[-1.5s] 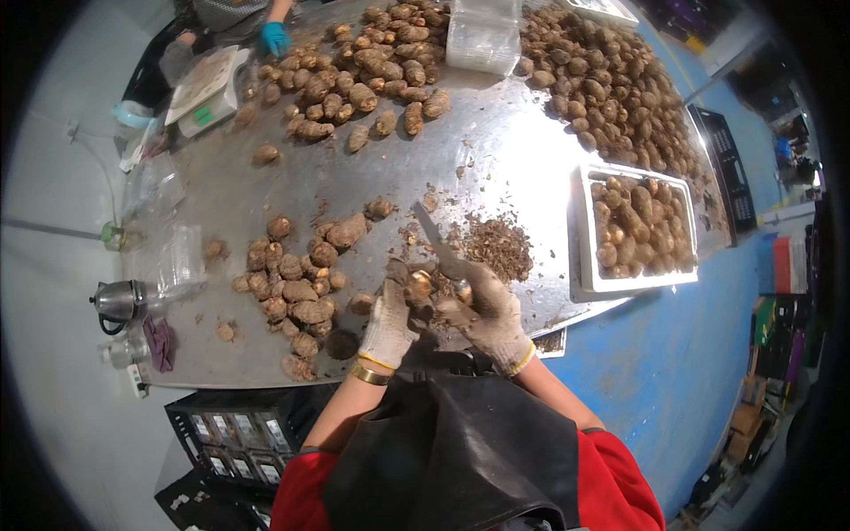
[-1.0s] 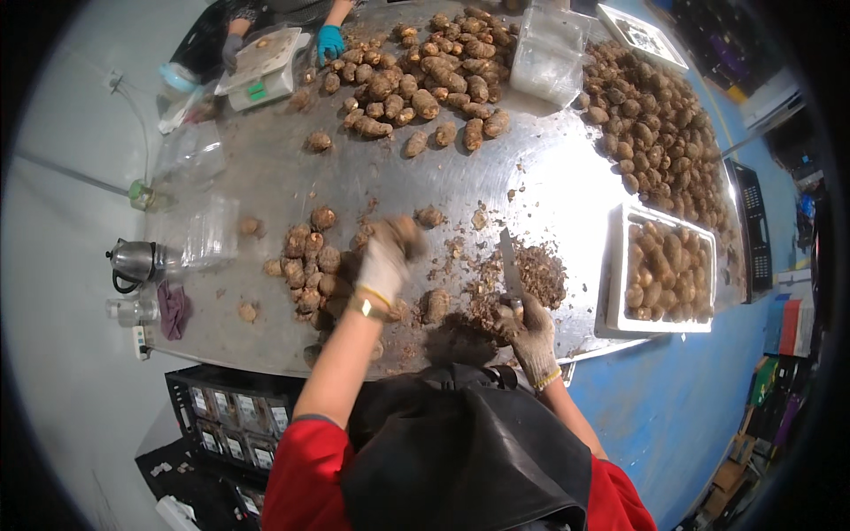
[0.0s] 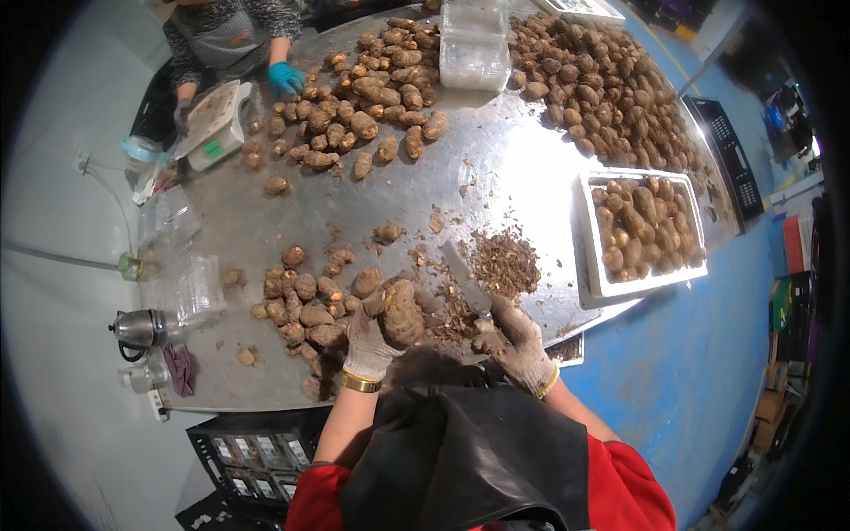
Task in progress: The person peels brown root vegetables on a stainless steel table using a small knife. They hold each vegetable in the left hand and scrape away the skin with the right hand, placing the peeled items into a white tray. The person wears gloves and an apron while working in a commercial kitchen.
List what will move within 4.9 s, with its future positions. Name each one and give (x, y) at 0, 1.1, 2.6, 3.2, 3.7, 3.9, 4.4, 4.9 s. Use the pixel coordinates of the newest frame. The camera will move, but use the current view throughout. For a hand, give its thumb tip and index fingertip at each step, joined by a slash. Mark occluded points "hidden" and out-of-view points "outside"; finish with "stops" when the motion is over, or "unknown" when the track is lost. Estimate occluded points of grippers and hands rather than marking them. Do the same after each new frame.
small knife: (466, 280) (472, 295) (464, 310) (470, 306) (453, 306) (458, 295) (492, 285) (468, 295)
large elongated brown taro: (402, 315) (426, 351) (429, 349) (422, 341) (432, 345) (431, 347) (424, 353) (431, 358)
left hand: (349, 295)/(391, 283) (402, 322)/(429, 322) (405, 322)/(438, 322) (396, 323)/(411, 320) (400, 314)/(433, 309) (391, 315)/(426, 308) (398, 328)/(426, 317) (395, 324)/(424, 319)
right hand: (480, 326)/(485, 302) (484, 316)/(493, 314) (470, 328)/(476, 314) (483, 333)/(491, 322) (465, 331)/(471, 315) (475, 331)/(480, 315) (503, 310)/(511, 307) (481, 312)/(493, 314)

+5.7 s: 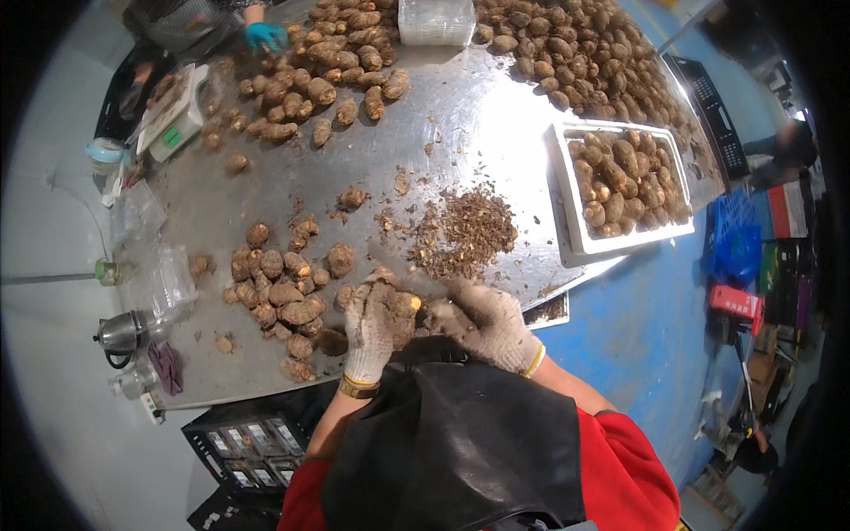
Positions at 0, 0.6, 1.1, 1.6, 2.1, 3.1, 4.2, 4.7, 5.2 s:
small knife: (416, 280) (447, 247) (431, 238) (437, 246) (432, 242) (466, 228) (435, 270) (454, 253) (420, 282)
large elongated brown taro: (398, 316) (391, 307) (412, 277) (422, 287) (421, 298) (429, 272) (411, 290) (401, 292) (399, 302)
left hand: (379, 300)/(383, 279) (355, 279)/(387, 266) (371, 254)/(405, 240) (425, 293)/(413, 263) (404, 306)/(401, 282) (437, 276)/(423, 243) (433, 305)/(409, 265) (424, 305)/(402, 266) (421, 312)/(398, 270)
right hand: (439, 310)/(443, 285) (461, 286)/(466, 265) (420, 307)/(445, 250) (431, 305)/(445, 255) (424, 299)/(437, 262) (442, 296)/(459, 245) (462, 294)/(465, 282) (473, 283)/(480, 283) (453, 309)/(458, 303)

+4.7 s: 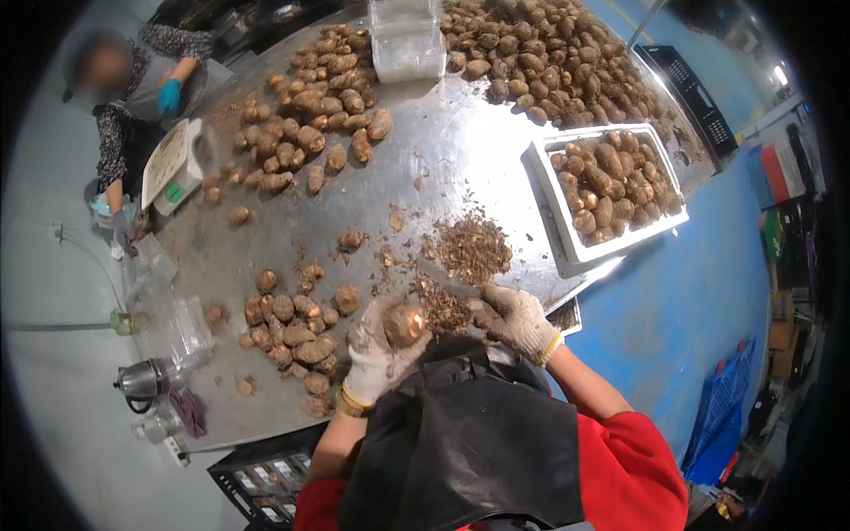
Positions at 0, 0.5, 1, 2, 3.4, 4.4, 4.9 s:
small knife: (450, 281) (420, 312) (449, 286) (440, 283) (430, 282) (445, 273) (421, 315)
large elongated brown taro: (404, 324) (403, 333) (392, 324) (402, 322) (394, 318) (383, 317) (382, 321)
left hand: (427, 333)/(402, 299) (426, 340)/(399, 303) (418, 330)/(382, 292) (414, 332)/(386, 301) (361, 303)/(390, 290) (391, 314)/(391, 291) (348, 314)/(365, 292)
right hand: (471, 307)/(479, 306) (454, 334)/(458, 328) (471, 311)/(474, 308) (459, 310)/(463, 299) (452, 319)/(452, 301) (457, 308)/(457, 297) (445, 340)/(450, 326)

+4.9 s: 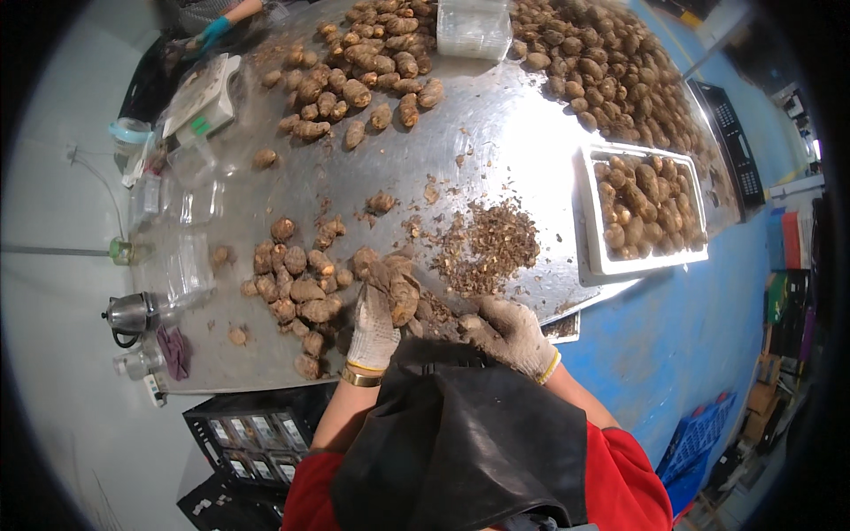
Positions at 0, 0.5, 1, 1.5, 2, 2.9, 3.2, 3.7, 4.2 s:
small knife: (445, 293) (454, 299) (445, 306) (443, 317) (444, 245) (445, 250) (465, 264) (487, 249) (490, 254)
large elongated brown taro: (401, 292) (406, 293) (400, 292) (406, 290) (421, 293) (428, 293) (433, 289) (460, 306) (469, 300)
left hand: (369, 278)/(388, 259) (382, 279)/(400, 267) (387, 292)/(387, 270) (373, 277)/(393, 263) (394, 274)/(413, 262) (408, 283)/(420, 263) (402, 284)/(416, 265) (439, 303)/(442, 276) (453, 315)/(455, 285)
right hand: (466, 324)/(471, 311) (474, 310)/(482, 304) (477, 329)/(495, 324) (476, 343)/(483, 330) (457, 296)/(466, 254) (464, 297)/(468, 253) (465, 315)/(471, 268) (479, 318)/(490, 262) (473, 321)/(492, 268)

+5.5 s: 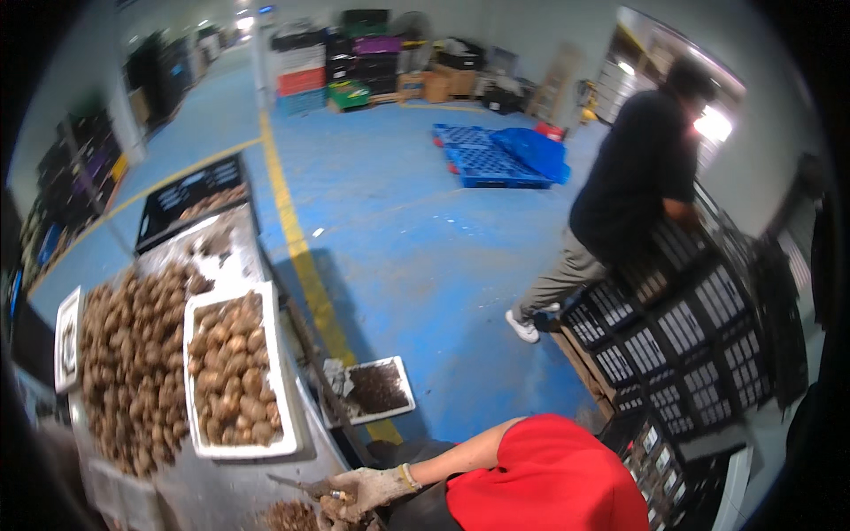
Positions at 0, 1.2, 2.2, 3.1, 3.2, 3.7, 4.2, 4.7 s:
small knife: (300, 485) (368, 454) (216, 421) outside outside outside outside outside
large elongated brown taro: (332, 507) (395, 501) (252, 422) hidden hidden hidden hidden hidden
left hand: (316, 471)/(308, 456) (396, 523)/(381, 502) outside outside outside outside outside outside
right hand: (336, 507)/(314, 496) (414, 491)/(371, 474) (236, 432)/(230, 427) outside outside outside outside outside

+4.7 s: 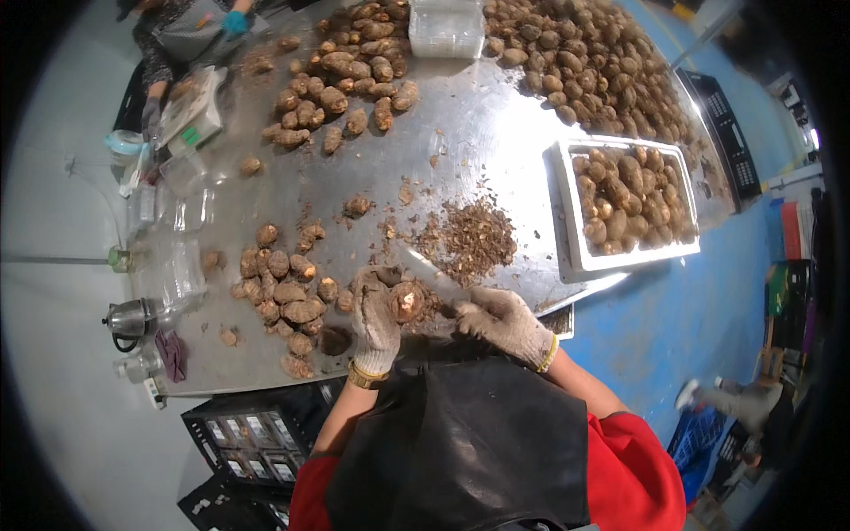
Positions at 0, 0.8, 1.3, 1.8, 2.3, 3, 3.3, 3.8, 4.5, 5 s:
small knife: (437, 279) (458, 269) (419, 301) (446, 275) (452, 278) (459, 242) (437, 251) (438, 254) (483, 245) (415, 289)
oval brown taro: (408, 301) (408, 302) (401, 315) (413, 309) (411, 303) (423, 308) (426, 316) (416, 296) (410, 284) (413, 287)
left hand: (365, 288)/(379, 268) (382, 290)/(385, 269) (392, 301)/(391, 287) (394, 303)/(391, 282) (378, 281)/(394, 271) (397, 282)/(418, 278) (398, 288)/(411, 272) (373, 280)/(396, 268) (371, 267)/(399, 252) (407, 302)/(392, 272)
right hand: (459, 311)/(457, 312) (475, 299)/(478, 294) (451, 310)/(460, 308) (461, 300)/(466, 301) (471, 300)/(474, 290) (455, 289)/(458, 260) (436, 291)/(445, 281) (445, 300)/(446, 277) (471, 299)/(476, 280) (440, 318)/(440, 305)

